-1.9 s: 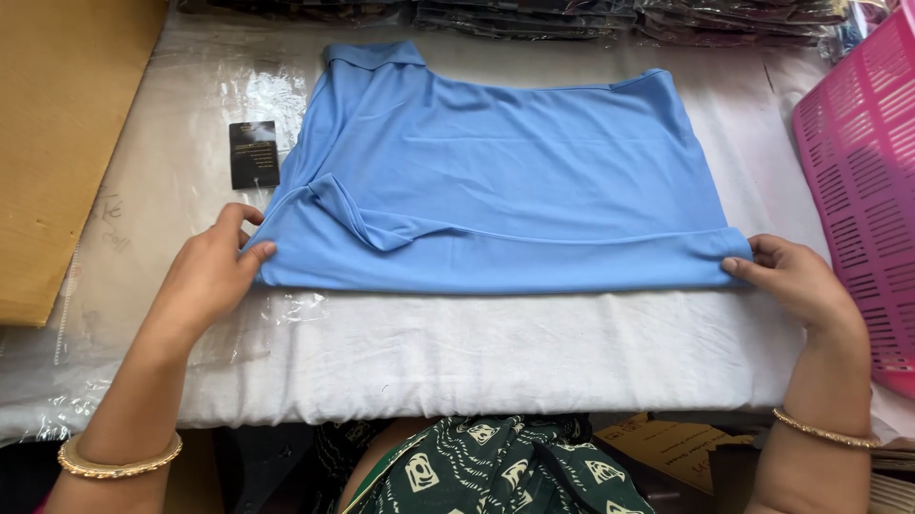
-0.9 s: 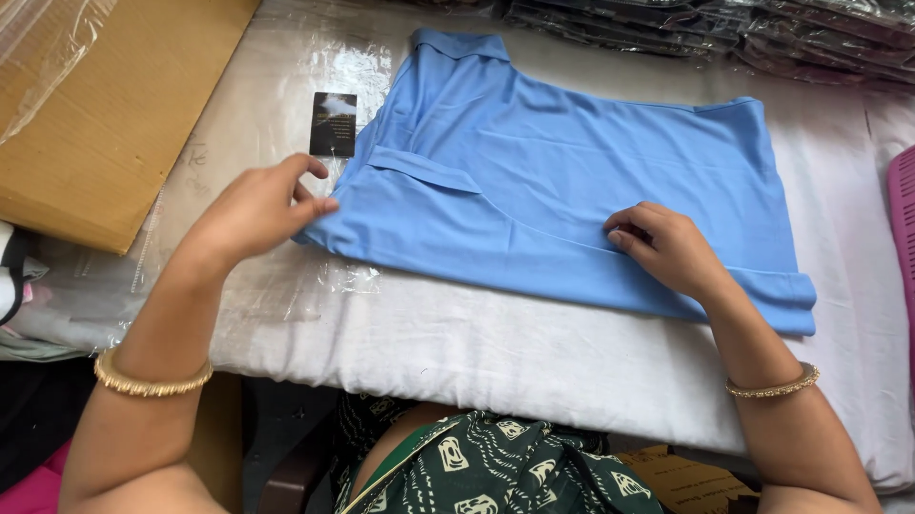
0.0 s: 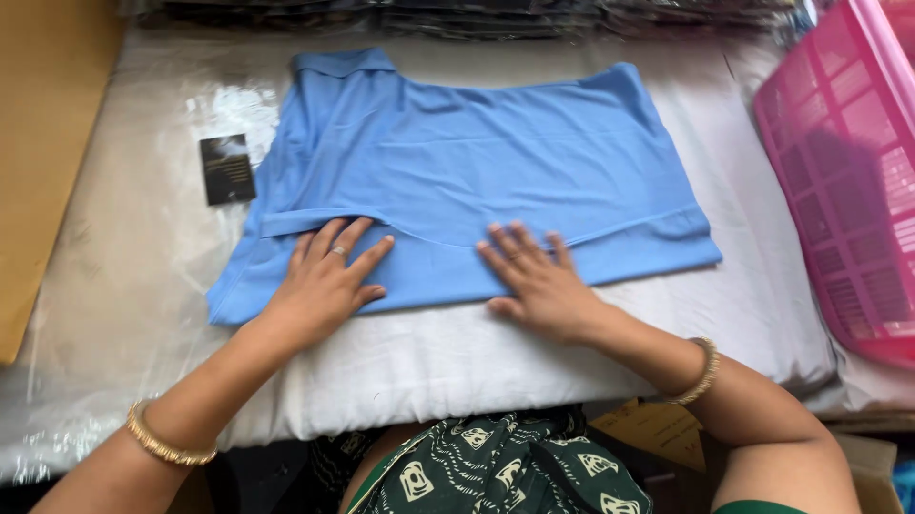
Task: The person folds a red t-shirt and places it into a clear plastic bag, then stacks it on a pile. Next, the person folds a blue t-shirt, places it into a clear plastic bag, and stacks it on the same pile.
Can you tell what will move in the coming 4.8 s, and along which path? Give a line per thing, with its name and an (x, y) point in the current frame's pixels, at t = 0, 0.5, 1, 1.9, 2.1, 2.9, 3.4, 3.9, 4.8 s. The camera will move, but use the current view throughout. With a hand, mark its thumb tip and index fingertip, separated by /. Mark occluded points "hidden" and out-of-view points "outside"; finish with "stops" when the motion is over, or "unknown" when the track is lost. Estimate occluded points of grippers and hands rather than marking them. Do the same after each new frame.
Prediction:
light blue t-shirt: (465, 186) (467, 188) (471, 187) (478, 205) (478, 205) (484, 207) (482, 229) (487, 226) (489, 224)
left hand: (381, 289)/(387, 250) (387, 275)/(390, 228) (389, 271)/(388, 211) (425, 184)/(426, 142) (393, 160)/(391, 138) (309, 96)/(287, 81) (241, 148)/(245, 152) (288, 153)/(302, 135) (295, 156)/(305, 139)
right hand: (497, 293)/(493, 235) (686, 228)/(678, 197) (692, 213)/(702, 206) (528, 187)/(531, 138) (593, 138)/(614, 106) (678, 120)/(685, 102) (692, 146)/(675, 123) (629, 166)/(635, 132) (637, 164)/(644, 132)

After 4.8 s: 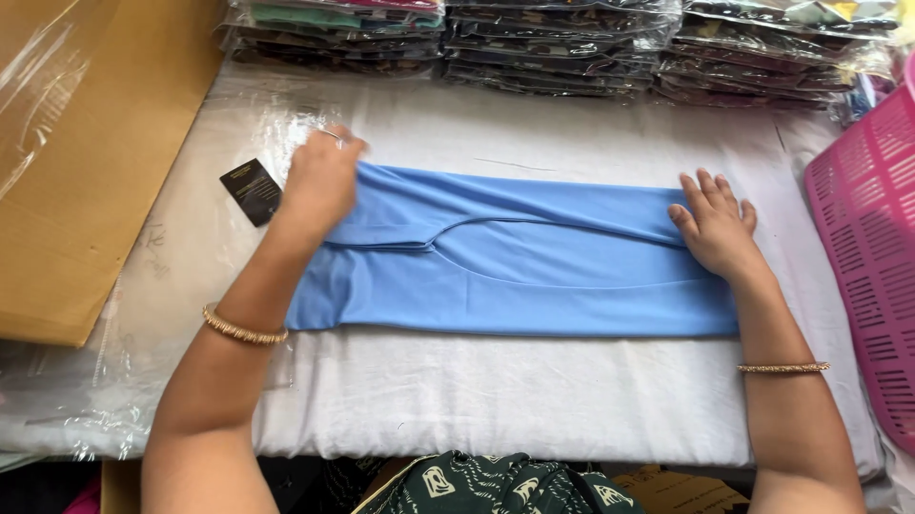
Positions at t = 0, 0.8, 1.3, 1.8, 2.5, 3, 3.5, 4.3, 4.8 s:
light blue t-shirt: (522, 254) (519, 248) (519, 248) (519, 248) (516, 249) (513, 244) (492, 244) (466, 248) (461, 246)
left hand: (350, 174)/(360, 160) (458, 229)/(460, 191) (384, 198)/(374, 156) (273, 132)/(283, 129) (311, 155)/(309, 140) (323, 158)/(317, 137) (322, 164)/(316, 144) (324, 171)/(318, 149) (332, 171)/(323, 141)
right hand: (672, 210)/(681, 180) (616, 228)/(615, 189) (726, 187)/(734, 162) (699, 202)/(711, 175) (715, 198)/(728, 199) (715, 206)/(733, 198) (701, 204)/(720, 199) (644, 286)/(636, 278) (673, 196)/(671, 189)

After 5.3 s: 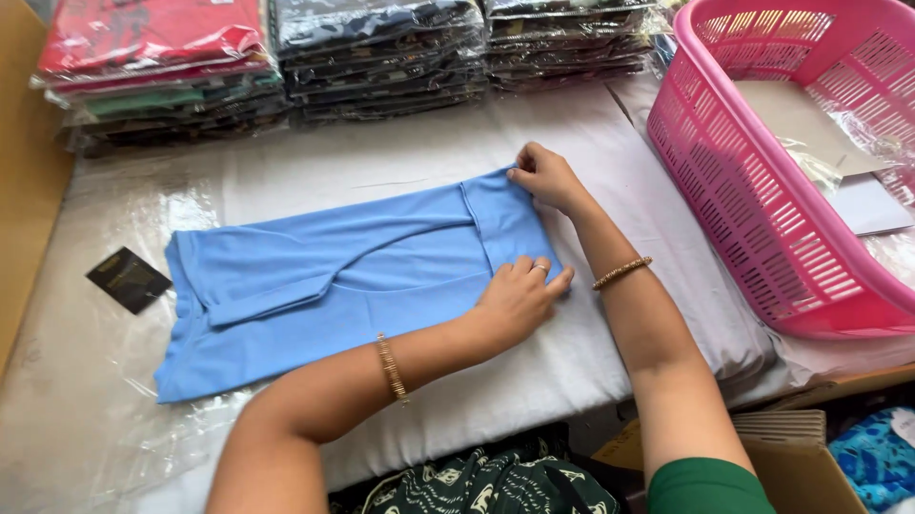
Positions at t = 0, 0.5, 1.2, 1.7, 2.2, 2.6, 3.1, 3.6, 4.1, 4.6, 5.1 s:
light blue t-shirt: (357, 283) (417, 269) (445, 266) (434, 271) (432, 272) (432, 271) (430, 274) (438, 272) (447, 265) (380, 273) (373, 278)
left hand: (547, 305)/(565, 271) (613, 281)/(616, 274) (552, 274)/(562, 267) (574, 192)/(566, 175) (590, 189)/(600, 154) (590, 187)/(602, 176) (575, 184)/(588, 167) (658, 280)/(644, 262) (639, 291)/(640, 285) (434, 315)/(423, 312) (290, 348)/(263, 330)
right hand: (510, 174)/(518, 166) (569, 155)/(575, 137) (584, 229)/(593, 221) (613, 302)/(604, 285) (635, 300)/(621, 286) (611, 294)/(614, 277) (606, 307)/(605, 292) (646, 228)/(645, 213) (595, 176)/(604, 166) (388, 199)/(377, 196) (274, 222)/(265, 211)

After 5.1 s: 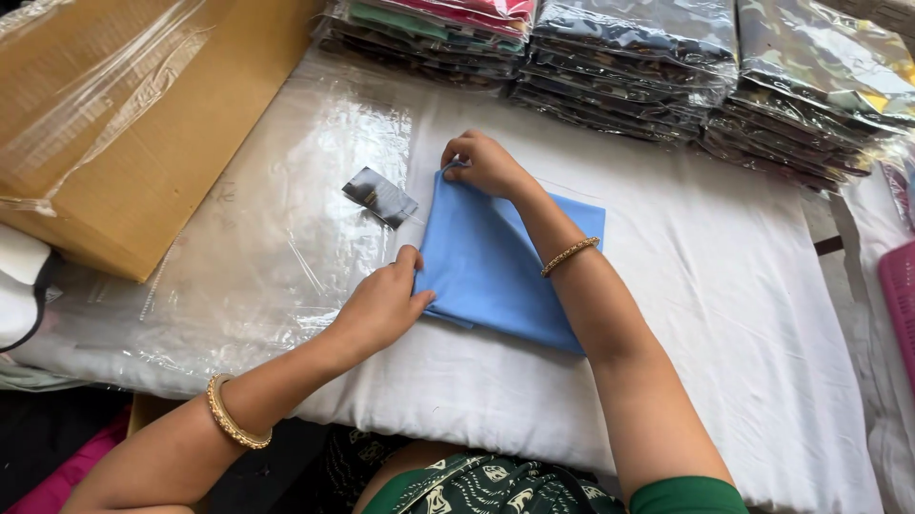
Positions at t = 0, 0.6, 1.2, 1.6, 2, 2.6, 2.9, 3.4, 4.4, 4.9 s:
light blue t-shirt: (508, 264) (533, 211) (643, 118) (569, 222) (569, 230) (569, 230) (565, 233) (563, 232) (577, 228) (565, 230)
left hand: (433, 295)/(415, 267) (436, 221)/(438, 197) (595, 38)/(603, 8) (507, 249)/(513, 249) (567, 201)/(561, 181) (481, 208)/(479, 208) (508, 232)/(491, 209) (503, 225)/(501, 198) (541, 241)/(547, 231) (630, 313)/(635, 302)
right hand: (448, 176)/(445, 163) (605, 123)/(606, 102) (770, 103)/(785, 82) (642, 303)/(635, 284) (641, 196)/(636, 174) (624, 181)/(616, 172) (614, 188)/(607, 180) (624, 179)/(618, 170) (647, 323)/(657, 307) (666, 296)/(664, 289)

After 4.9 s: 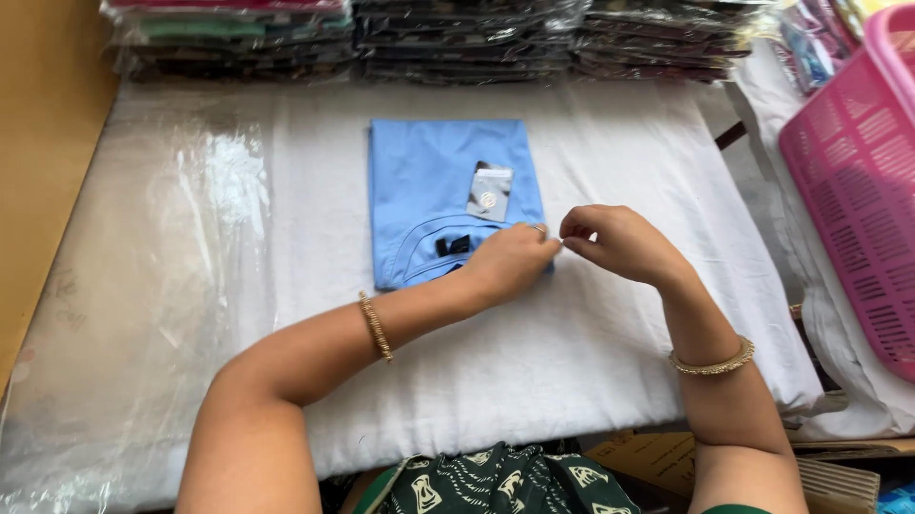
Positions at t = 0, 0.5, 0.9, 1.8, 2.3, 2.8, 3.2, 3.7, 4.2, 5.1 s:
light blue t-shirt: (455, 200) (461, 205) (459, 201) (457, 199) (457, 199) (452, 195) (454, 192) (454, 195) (462, 192) (584, 140)
left hand: (541, 266)/(543, 254) (529, 240)/(523, 235) (500, 253)/(516, 245) (522, 277)/(523, 249) (532, 320)/(527, 285) (374, 116)/(364, 125) (382, 127)/(366, 130) (394, 185)/(357, 155) (461, 220)/(450, 188) (366, 272)/(376, 233)
right hand: (568, 240)/(564, 233) (532, 252)/(552, 237) (553, 261)/(561, 255) (560, 268)/(566, 264) (554, 246)/(548, 239) (544, 193)/(539, 186) (539, 174)/(534, 171) (511, 185)/(530, 179) (464, 169)/(463, 176) (595, 94)/(583, 96)

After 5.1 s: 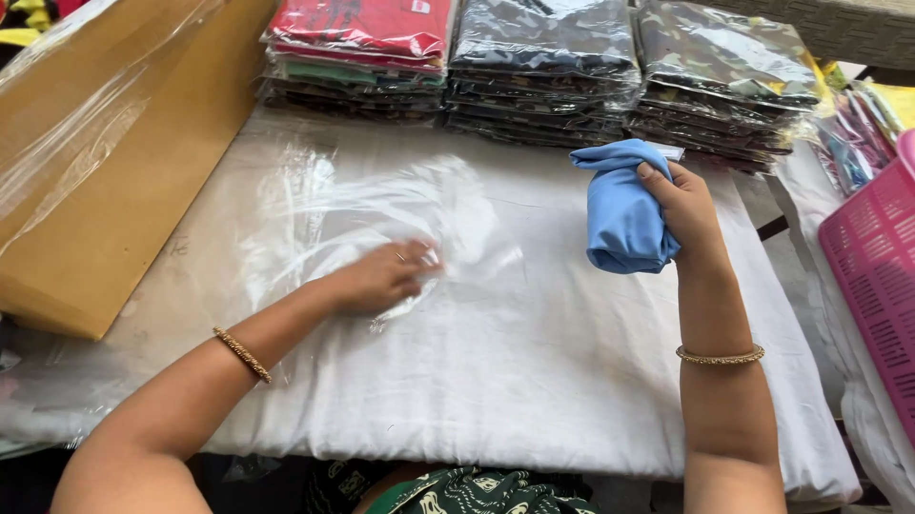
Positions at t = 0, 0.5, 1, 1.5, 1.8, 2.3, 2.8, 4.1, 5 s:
light blue t-shirt: (629, 204) (664, 196) (676, 189) (612, 221) (583, 252) (591, 340) (576, 329) (531, 262) (566, 276)
clear plastic bag: (393, 228) (639, 274) (606, 275) (504, 238) (501, 230) (511, 215) (520, 214) (525, 186) (547, 254)
left hand: (418, 287)/(432, 256) (550, 373)/(583, 338) (592, 332)/(605, 302) (499, 322)/(518, 286) (494, 288)/(510, 282) (478, 264)/(533, 234) (488, 279)/(556, 251) (481, 242)/(479, 227) (571, 401)/(585, 390)
right hand: (644, 167)/(632, 168) (681, 170)/(674, 161) (694, 168)/(690, 160) (622, 206)/(624, 197) (597, 250)/(595, 241) (600, 364)/(590, 354) (575, 311)/(560, 307) (539, 225)/(529, 220) (562, 248)/(559, 241)

